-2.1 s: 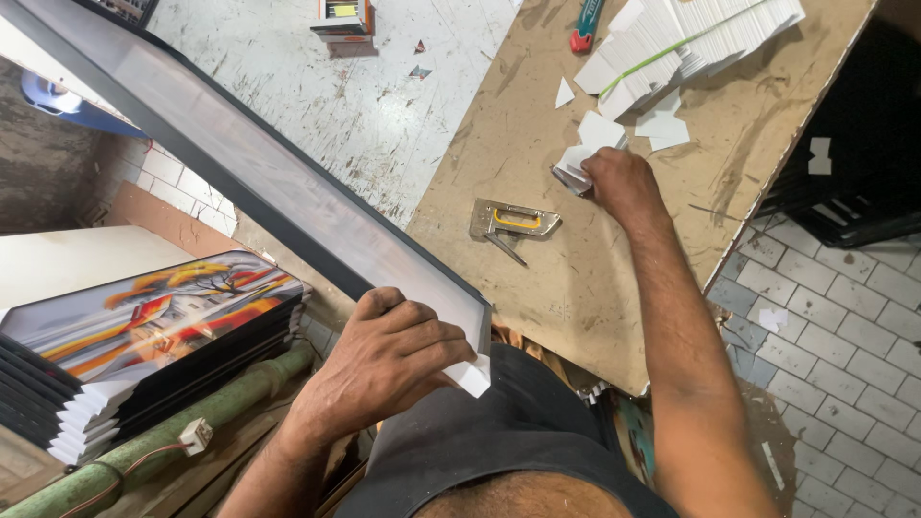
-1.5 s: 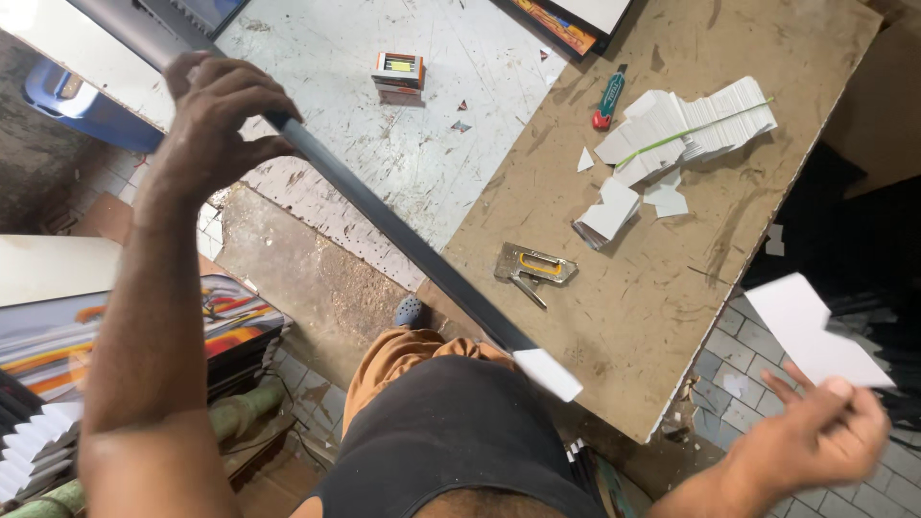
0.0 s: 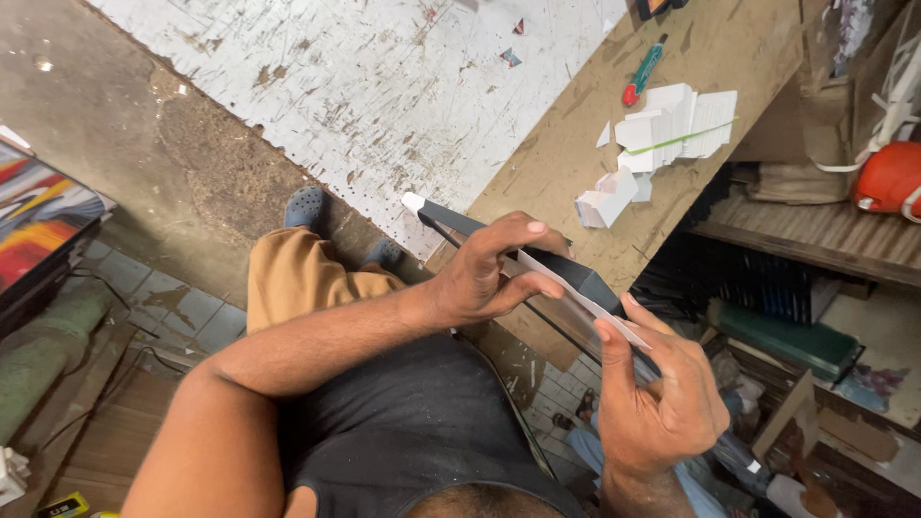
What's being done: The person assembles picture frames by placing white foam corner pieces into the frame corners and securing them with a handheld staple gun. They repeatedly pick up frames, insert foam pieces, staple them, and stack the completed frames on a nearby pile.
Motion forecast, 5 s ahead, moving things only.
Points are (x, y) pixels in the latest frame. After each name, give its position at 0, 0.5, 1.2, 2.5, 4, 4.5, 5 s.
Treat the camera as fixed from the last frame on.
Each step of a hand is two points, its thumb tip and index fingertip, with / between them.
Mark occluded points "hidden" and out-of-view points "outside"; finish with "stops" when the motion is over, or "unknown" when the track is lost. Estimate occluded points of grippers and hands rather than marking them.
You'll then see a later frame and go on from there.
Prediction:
black picture frame with white backing: (558, 302) (562, 309) (575, 347) (538, 355) outside outside outside
metal staple gun with yellow grip: (540, 248) (540, 248) (540, 248) (514, 383) (569, 288) stops
white notched corner piece: (578, 298) (576, 298) (508, 385) (466, 413) hidden hidden hidden
left hand: (558, 301)/(546, 233) (546, 311)/(563, 273) (482, 383)/(504, 362) (444, 409)/(469, 387) unknown
right hand: (604, 318)/(635, 322) (584, 328)/(620, 312) (575, 232)/(586, 237) (526, 371)/(523, 390) outside outside outside

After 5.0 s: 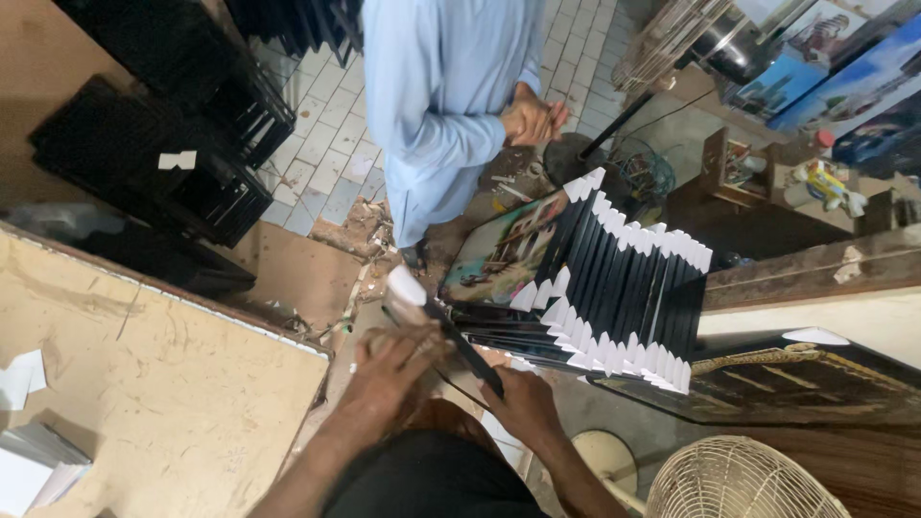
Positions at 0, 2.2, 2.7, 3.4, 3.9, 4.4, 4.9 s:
left hand: (425, 389)/(440, 346) outside outside outside outside outside outside
right hand: (481, 382)/(493, 384) (499, 167)/(582, 128) outside outside outside outside outside

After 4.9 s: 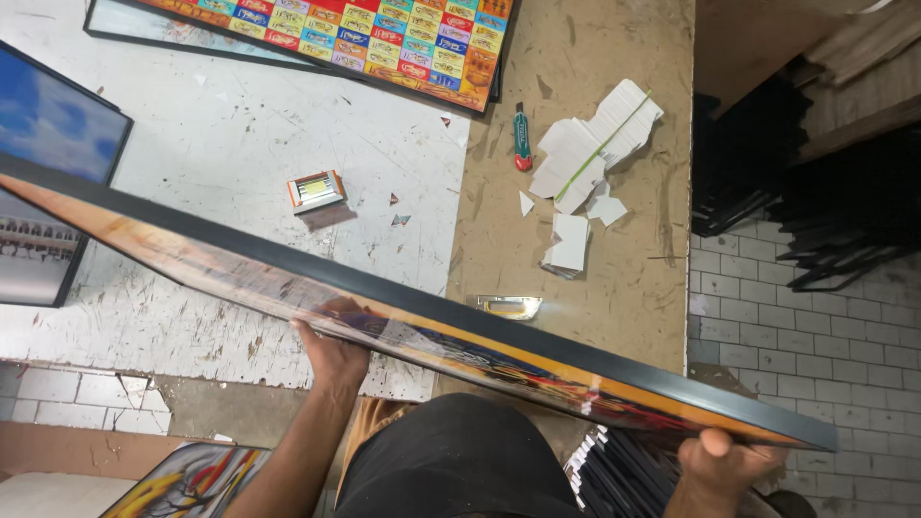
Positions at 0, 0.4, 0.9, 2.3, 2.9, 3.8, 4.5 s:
framed calligraphy picture: (396, 314) (371, 341) (486, 359) (555, 329) (531, 346) (560, 375) (537, 357)
white notched corner piece: (568, 240) (568, 240) (568, 240) (711, 356) (654, 350) (657, 420) (686, 442)
left hand: (290, 323)/(339, 301) (209, 327)/(202, 302) (445, 297)/(415, 240) (752, 388)/(759, 344) (718, 380)/(753, 375) (719, 438)/(733, 400) (709, 445)/(715, 417)
right hand: (708, 444)/(718, 411) (630, 448)/(635, 415) (726, 458)/(635, 390) (773, 390)/(774, 374) (708, 382)/(725, 375) (679, 394)/(667, 405) (541, 333)/(546, 314)

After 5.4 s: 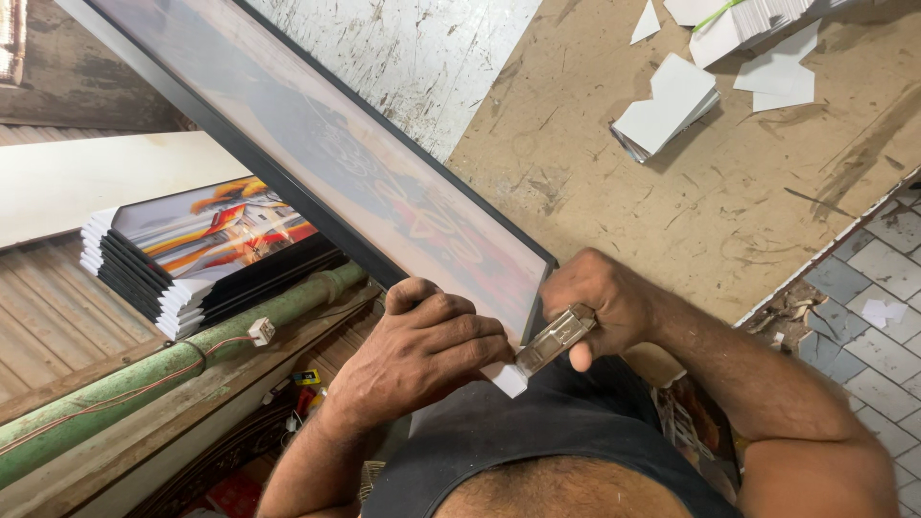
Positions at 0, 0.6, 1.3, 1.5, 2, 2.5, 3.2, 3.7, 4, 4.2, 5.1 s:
framed calligraphy picture: (331, 158) (295, 145) (184, 115) (178, 94) (284, 221) (309, 205) (313, 191) (315, 242) (300, 226) (293, 228) (323, 213)
metal staple gun with yellow grip: (561, 338) (550, 194) (550, 194) (550, 194) (550, 194) (550, 194) (550, 194) (550, 194) (550, 194) (545, 197) (365, 296)
white notched corner piece: (507, 377) (495, 364) (506, 352) (513, 389) (286, 315) outside outside hidden hidden hidden hidden
white notched corner piece: (665, 104) (665, 104) (765, 245) (713, 387) (483, 171) (249, 167) (237, 131) (249, 199) (216, 225) (204, 240) (214, 251)
left hand: (495, 372)/(509, 348) (473, 368)/(490, 343) (191, 68)/(164, 22) (221, 78)/(200, 65) (185, 139)/(176, 113) (192, 172)/(179, 100) (185, 143)/(145, 103) (184, 183)/(180, 127) (177, 212)/(180, 188) (171, 224)/(183, 210) (177, 230)/(208, 224)
right hand: (581, 366)/(590, 326) (575, 169)/(611, 138) (752, 305)/(752, 295) (610, 423)/(625, 423) (386, 199)/(397, 212) (144, 151)/(148, 139) (153, 139)/(129, 120) (208, 153)/(221, 180) (299, 168)/(316, 202) (451, 176)/(467, 157) (216, 229)/(257, 263)

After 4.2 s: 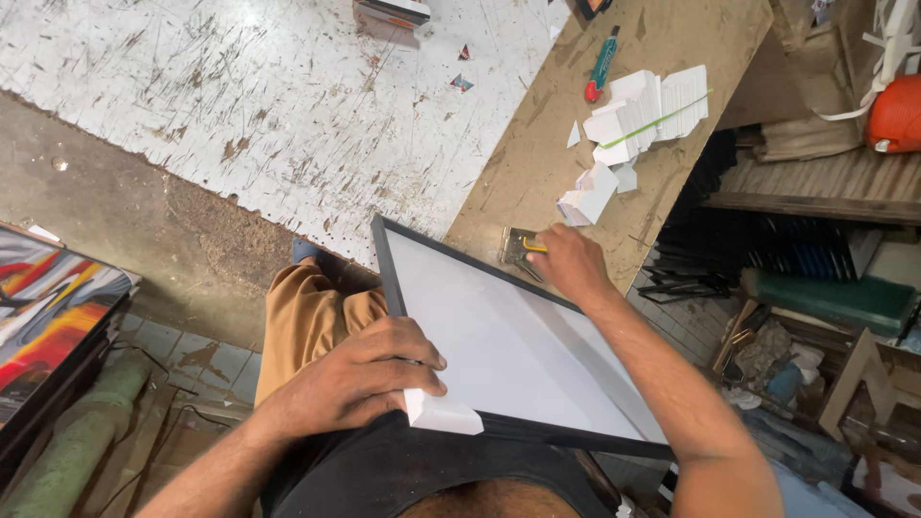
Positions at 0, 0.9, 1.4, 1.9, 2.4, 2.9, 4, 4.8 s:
framed calligraphy picture: (525, 355) (520, 328) (522, 352) (556, 379) (580, 301) stops
metal staple gun with yellow grip: (530, 249) (500, 386) (506, 360) (528, 292) (604, 272) (599, 267) (477, 138) (479, 156)
white notched corner piece: (440, 413) (443, 419) (444, 423) (443, 425) (399, 207) (405, 83) stops
small orange staple box: (393, 10) (393, 10) (393, 10) (393, 10) (393, 10) (393, 10) outside (456, 143)
left hand: (418, 415)/(439, 390) (420, 419)/(442, 392) (418, 425)/(440, 402) (418, 425)/(446, 389) (406, 248)/(402, 209) (561, 291)/(565, 221) (631, 136)/(599, 110) (655, 169)/(609, 133)
right hand: (526, 256)/(537, 239) (492, 392)/(531, 405) (505, 361)/(520, 383) (530, 317)/(556, 311) (638, 307)/(642, 311) (640, 298)/(628, 291) (430, 29)/(418, 5) (647, 182)/(637, 181)

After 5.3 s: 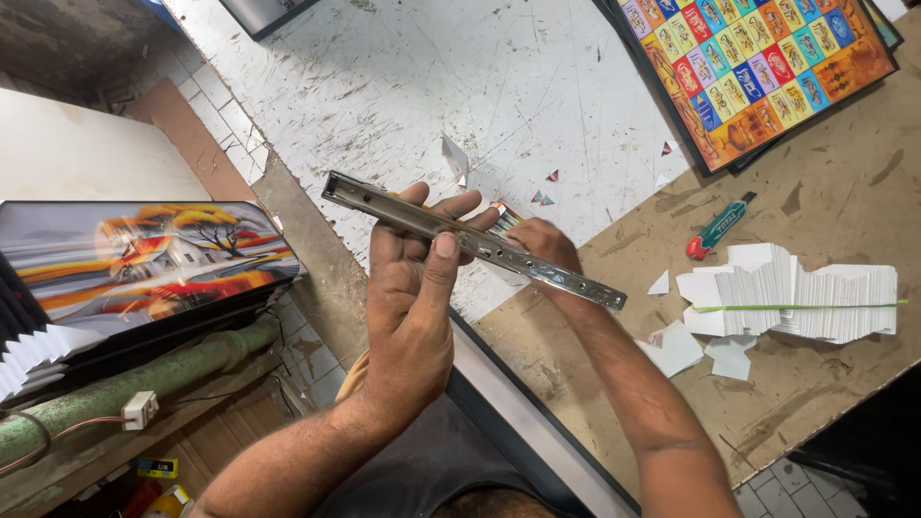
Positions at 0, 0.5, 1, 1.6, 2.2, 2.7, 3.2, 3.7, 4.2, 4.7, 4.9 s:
framed calligraphy picture: (532, 424) (532, 424) (532, 424) (532, 424) (532, 424) (532, 424) (532, 424) (503, 428) (534, 428) (564, 419) (549, 415)
metal staple gun with yellow grip: (417, 220) (431, 215) (483, 230) (480, 226) (429, 216) (463, 220) (570, 258) (569, 298) stops
white notched corner piece: hidden hidden hidden hidden hidden hidden hidden hidden hidden outside (496, 491)
white notched corner piece: (455, 158) (455, 158) (455, 158) (455, 158) (455, 158) (455, 158) (455, 158) (455, 158) (495, 190) (476, 314) (448, 300)
strip of staples: hidden hidden (490, 233) (476, 228) (408, 201) hidden hidden hidden hidden hidden hidden
left hand: (439, 241)/(426, 189) (457, 244)/(446, 187) (499, 290)/(507, 213) (498, 291)/(506, 224) (442, 237)/(436, 183) (476, 275)/(493, 199) (500, 349)/(473, 322) (390, 360)/(409, 322) (421, 353)/(437, 311) (436, 355)/(429, 254) (445, 329)/(409, 259)
right hand: (511, 240)/(514, 236) (496, 232)/(502, 218) (510, 240)/(520, 192) (479, 236)/(483, 172) (615, 351)/(589, 289) (504, 325)/(511, 228) (548, 245)/(588, 208) (490, 202)/(462, 185) (500, 189)/(504, 182) (490, 365)/(512, 351) (462, 346)/(477, 340)

